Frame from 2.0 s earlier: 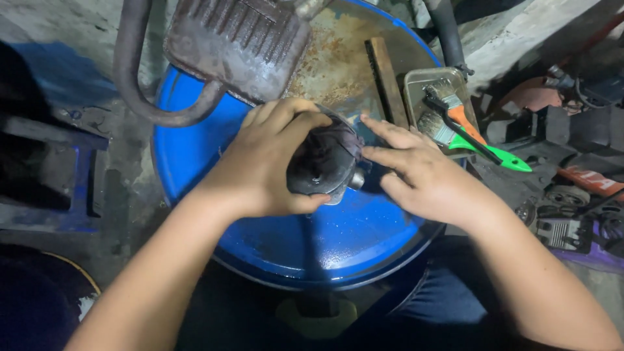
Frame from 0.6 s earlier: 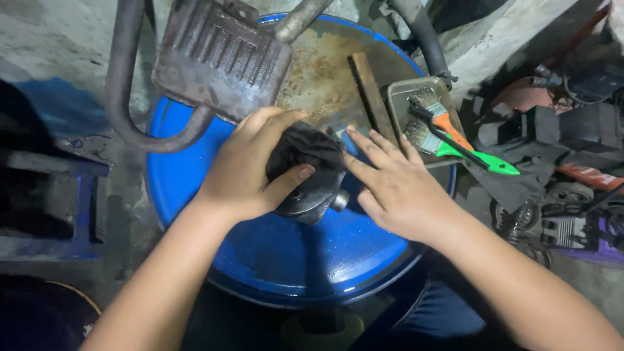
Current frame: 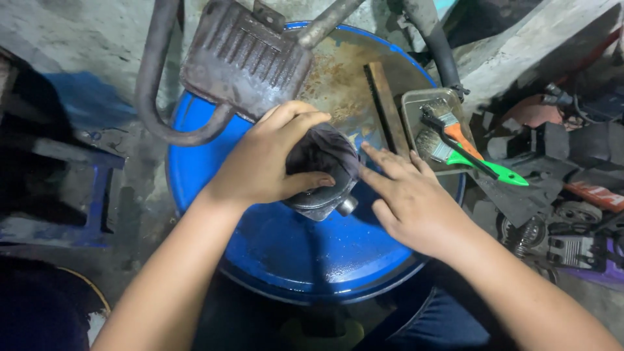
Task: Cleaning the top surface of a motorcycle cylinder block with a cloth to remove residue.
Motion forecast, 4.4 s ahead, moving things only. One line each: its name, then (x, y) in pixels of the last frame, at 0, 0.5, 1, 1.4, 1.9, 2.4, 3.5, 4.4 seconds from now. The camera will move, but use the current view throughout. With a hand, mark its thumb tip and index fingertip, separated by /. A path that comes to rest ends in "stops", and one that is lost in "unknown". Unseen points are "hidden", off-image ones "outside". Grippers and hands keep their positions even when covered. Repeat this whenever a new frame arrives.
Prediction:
left hand: (335, 180)/(331, 118) (336, 177)/(329, 114) (338, 178)/(332, 117) (333, 171)/(331, 116) (336, 170)/(330, 117) (337, 169)/(330, 117) (339, 171)/(329, 115) (346, 171)/(325, 114)
right hand: (378, 200)/(350, 163) (375, 204)/(353, 168) (375, 203)/(353, 173) (374, 202)/(353, 160) (368, 220)/(353, 168) (381, 204)/(352, 174) (367, 216)/(361, 169) (362, 213)/(359, 169)

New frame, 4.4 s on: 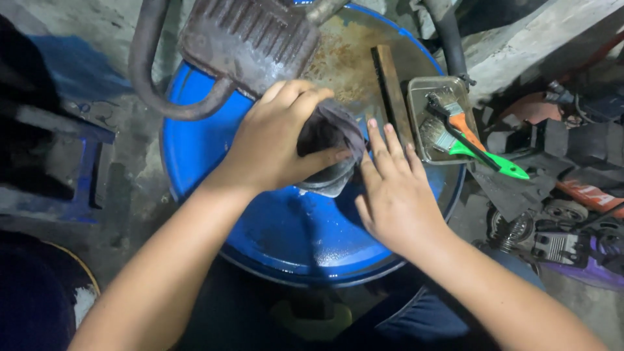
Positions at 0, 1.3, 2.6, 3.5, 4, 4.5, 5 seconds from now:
dark purple-gray cloth: (338, 127) (337, 127) (333, 127) (343, 126) (345, 122) (347, 114) (345, 113)
left hand: (350, 152)/(332, 91) (349, 144)/(325, 89) (347, 139)/(325, 89) stops
right hand: (361, 197)/(361, 152) (376, 213)/(349, 193) (347, 224)/(320, 203) (379, 205)/(362, 177) (381, 182)/(376, 159) (375, 165)/(367, 148) (380, 178)/(364, 151)

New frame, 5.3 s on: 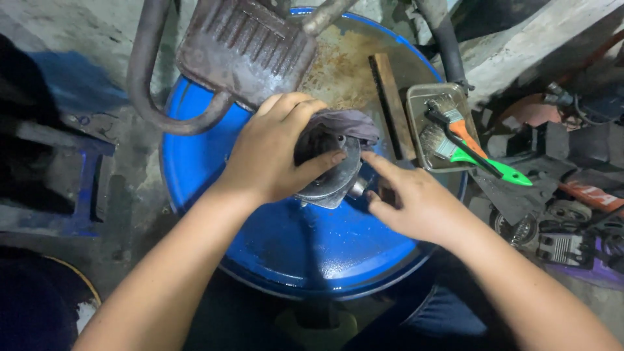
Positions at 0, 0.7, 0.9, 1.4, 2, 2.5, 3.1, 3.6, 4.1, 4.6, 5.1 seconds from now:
dark purple-gray cloth: (345, 126) (347, 131) (344, 134) (336, 137) (333, 137) (335, 137) (344, 136) (348, 133) (345, 133) stops
right hand: (373, 201)/(360, 152) (378, 200)/(359, 182) (364, 208)/(349, 192) (354, 224)/(324, 206) (350, 226)/(317, 206) (354, 222)/(325, 206) (374, 198)/(348, 195) (379, 193)/(360, 181) (377, 191)/(357, 181) (373, 194)/(352, 190) (370, 193)/(349, 192)

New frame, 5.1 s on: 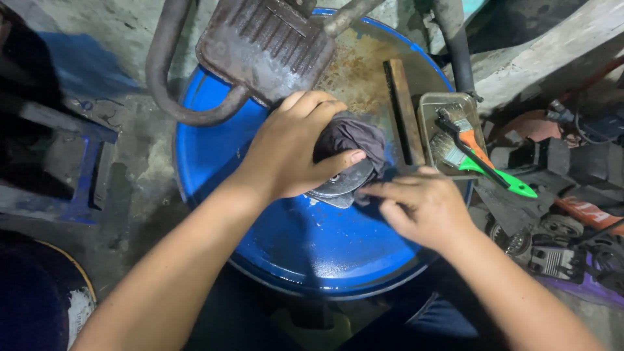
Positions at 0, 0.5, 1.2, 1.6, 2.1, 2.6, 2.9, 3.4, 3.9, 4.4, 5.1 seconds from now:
dark purple-gray cloth: (360, 136) (359, 136) (355, 138) (355, 139) (354, 139) (356, 140) (353, 139) (349, 139) (347, 140) (347, 140) (356, 139)
right hand: (383, 195)/(361, 193) (378, 203)/(359, 196) (373, 206)/(348, 202) (373, 205)/(350, 201) (371, 209)/(344, 203) (378, 213)/(348, 202) (372, 222)/(336, 206) (367, 225)/(329, 208) (365, 229)/(324, 207) (365, 225)/(323, 205) (392, 205)/(362, 195)

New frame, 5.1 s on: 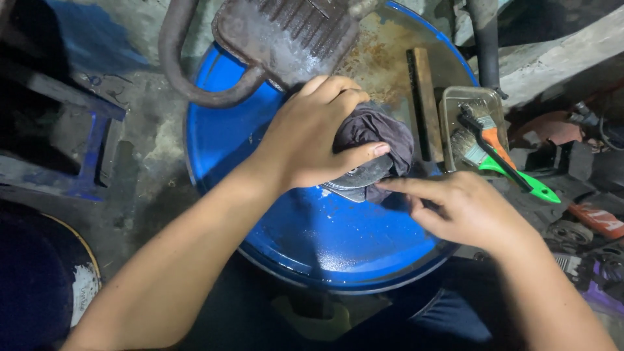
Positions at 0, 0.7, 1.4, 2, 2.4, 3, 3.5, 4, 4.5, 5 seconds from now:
right hand: (410, 202)/(380, 189) (392, 219)/(357, 200) (401, 203)/(376, 193) (384, 221)/(348, 201) (378, 227)/(345, 199) (390, 213)/(360, 201) (385, 218)/(358, 198) (387, 215)/(348, 199) (373, 220)/(345, 197) (377, 220)/(352, 200)

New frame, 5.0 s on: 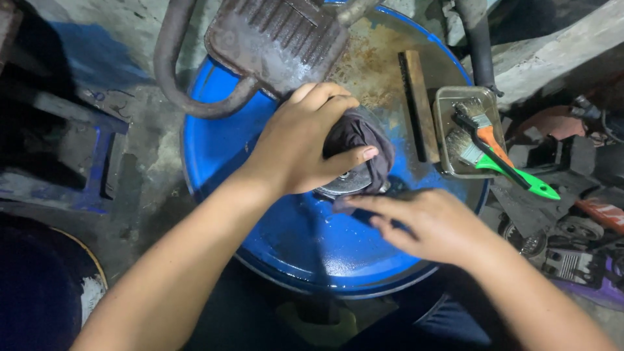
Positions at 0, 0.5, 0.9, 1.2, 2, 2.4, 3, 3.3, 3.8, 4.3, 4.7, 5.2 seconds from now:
dark purple-gray cloth: (365, 136) (369, 135) (368, 134) (368, 135) (373, 134) (372, 134) (372, 132) (373, 132) (367, 135) (365, 135) (377, 134) (380, 125)
right hand: (373, 223)/(346, 204) (376, 216)/(357, 199) (370, 220)/(353, 201) (373, 220)/(355, 201) (397, 211)/(378, 191) (405, 204)/(385, 188) (386, 194)/(391, 192) (397, 183)/(395, 186) (378, 221)/(369, 210) (377, 227)/(370, 200) (391, 211)/(404, 175) (396, 167)/(399, 165)

